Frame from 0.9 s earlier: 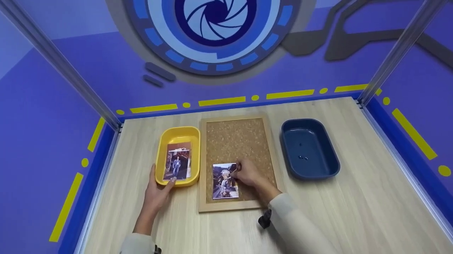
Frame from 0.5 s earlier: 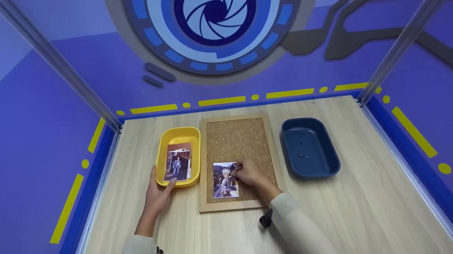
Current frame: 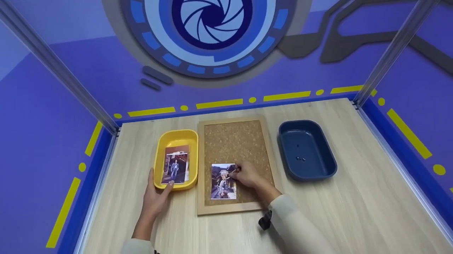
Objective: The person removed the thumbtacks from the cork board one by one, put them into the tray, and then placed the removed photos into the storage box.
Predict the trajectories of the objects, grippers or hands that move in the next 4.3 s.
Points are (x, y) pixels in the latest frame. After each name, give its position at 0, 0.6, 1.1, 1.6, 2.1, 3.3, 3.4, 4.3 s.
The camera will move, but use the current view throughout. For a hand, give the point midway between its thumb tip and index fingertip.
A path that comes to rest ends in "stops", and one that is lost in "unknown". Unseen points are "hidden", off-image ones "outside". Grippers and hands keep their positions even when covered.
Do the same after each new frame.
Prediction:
photo of a person in a light hat: (224, 181) (223, 177) (213, 173) (207, 165) (192, 165) (172, 167) (172, 167) (175, 170)
right hand: (236, 176) (237, 173) (228, 168) (217, 156) (204, 156) (185, 163) (184, 164) (193, 160)

